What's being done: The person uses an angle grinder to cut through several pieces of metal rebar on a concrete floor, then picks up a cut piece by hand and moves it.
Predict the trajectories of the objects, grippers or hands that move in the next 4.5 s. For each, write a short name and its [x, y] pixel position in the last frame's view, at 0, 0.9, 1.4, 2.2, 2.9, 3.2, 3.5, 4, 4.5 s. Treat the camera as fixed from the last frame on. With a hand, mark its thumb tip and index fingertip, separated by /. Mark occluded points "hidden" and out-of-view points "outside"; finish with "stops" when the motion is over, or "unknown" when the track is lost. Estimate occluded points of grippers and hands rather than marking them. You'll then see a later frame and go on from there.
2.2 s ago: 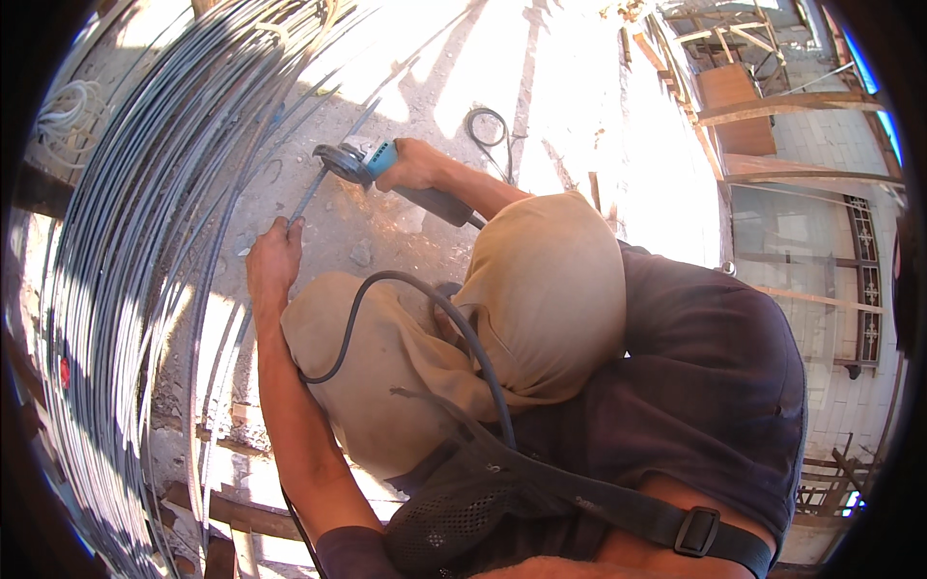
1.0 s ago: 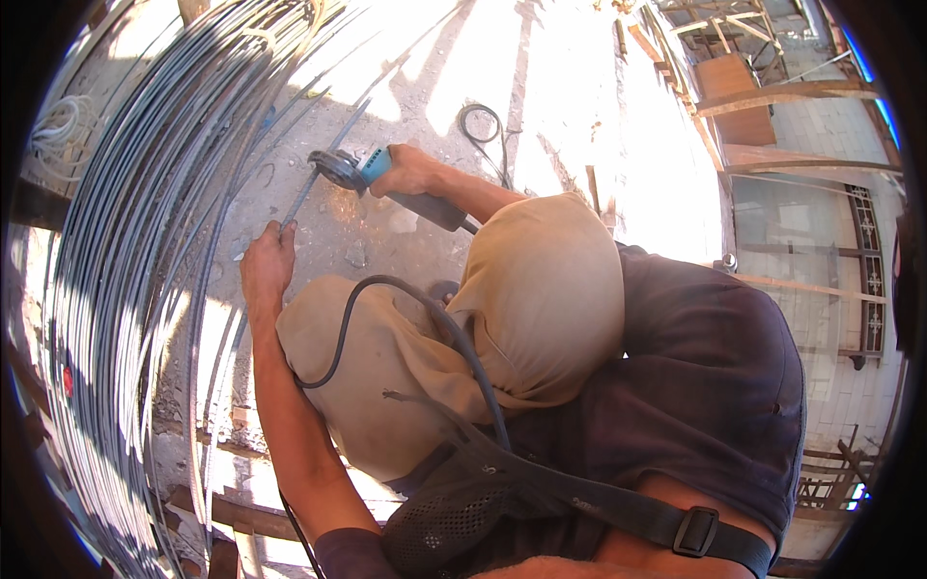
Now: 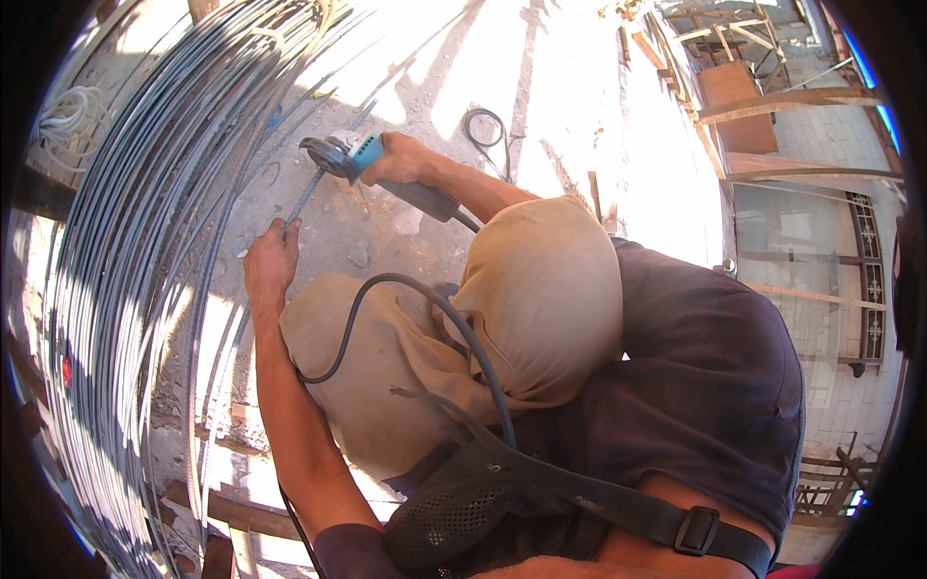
blue angle grinder: [377, 168] [380, 167] [410, 159] [413, 160] [450, 184] [448, 186] [454, 187] [459, 177] [465, 166]
long steel rebar piece: [307, 194] [307, 193] [314, 178] [330, 160] [347, 107] [367, 83] [385, 52] [370, 18] outside
long steel rebar piece: [295, 214] [296, 213] [284, 215] [219, 306] stops
left hand: [296, 223]/[282, 236] [296, 222]/[283, 233] [291, 223]/[275, 232] [443, 211]/[405, 193] [266, 262]/[245, 235] [260, 225]/[239, 253] [247, 210]/[223, 252] [207, 166]/[184, 233] [233, 43]/[204, 73]
right hand: [367, 182]/[381, 161] [369, 182]/[384, 162] [396, 160]/[398, 161] [406, 172]/[403, 179] [443, 194]/[459, 187] [441, 200]/[460, 184] [447, 206]/[470, 187] [406, 40]/outside unknown

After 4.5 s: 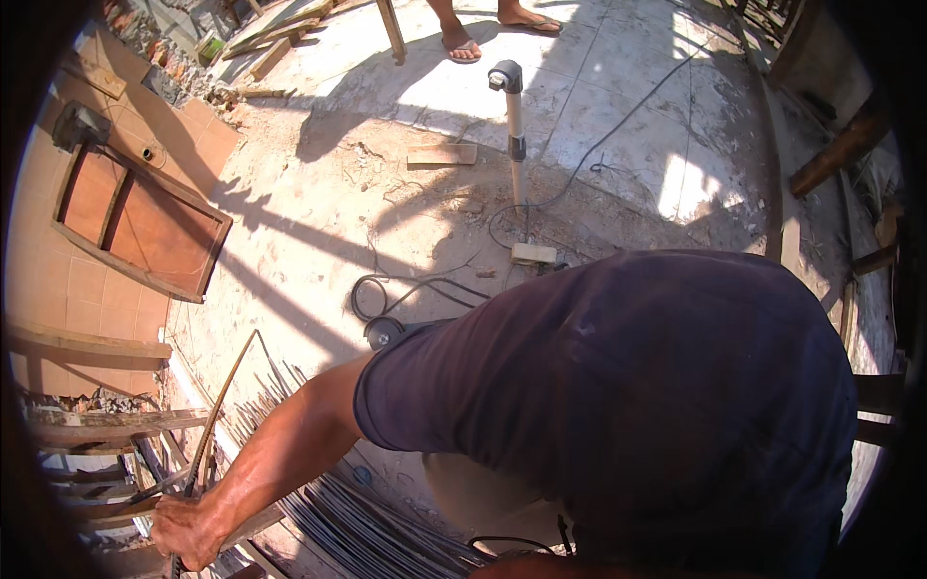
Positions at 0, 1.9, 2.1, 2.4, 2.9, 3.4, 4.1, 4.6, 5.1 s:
long steel rebar piece: [194, 470] hidden hidden hidden outside [425, 548] [398, 526] [377, 484] [362, 470]
long steel rebar piece: [492, 510] [492, 510] [492, 510] [492, 510] [492, 510] [492, 510] [389, 440] [423, 473] [423, 473]
left hand: [336, 566]/[345, 566] [402, 513]/[384, 525] [345, 556]/[328, 574] outside outside [546, 547]/[542, 561] [423, 468]/[413, 473] [509, 551]/[499, 554] [434, 527]/[434, 531]

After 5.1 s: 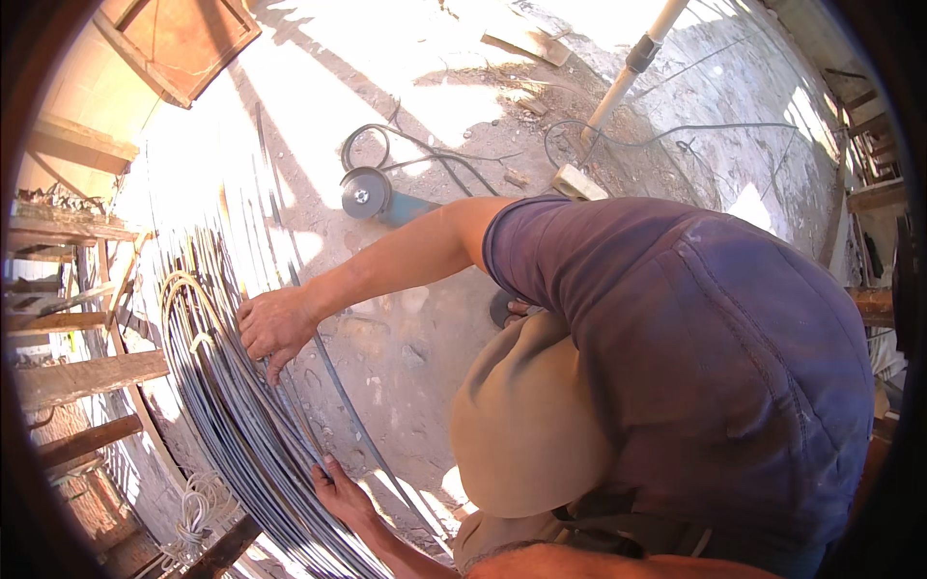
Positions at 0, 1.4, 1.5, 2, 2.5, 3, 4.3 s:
long steel rebar piece: [265, 355] [296, 315] [295, 315] [298, 320] [298, 323] [306, 333] [355, 386]
long steel rebar piece: [332, 373] [302, 334] [301, 334] [303, 338] [304, 340] [317, 348] [367, 374]
left hand: [325, 456]/[323, 459] [320, 367]/[316, 371] [321, 370]/[317, 374] [328, 380]/[324, 384] [327, 382]/[320, 384] [319, 379]/[328, 378] [434, 359]/[411, 351]
right hand: [280, 381]/[271, 350] [290, 282]/[282, 310] [289, 282]/[282, 310] [290, 281]/[285, 308] [288, 284]/[285, 311] [290, 282]/[288, 307] [295, 251]/[293, 275]

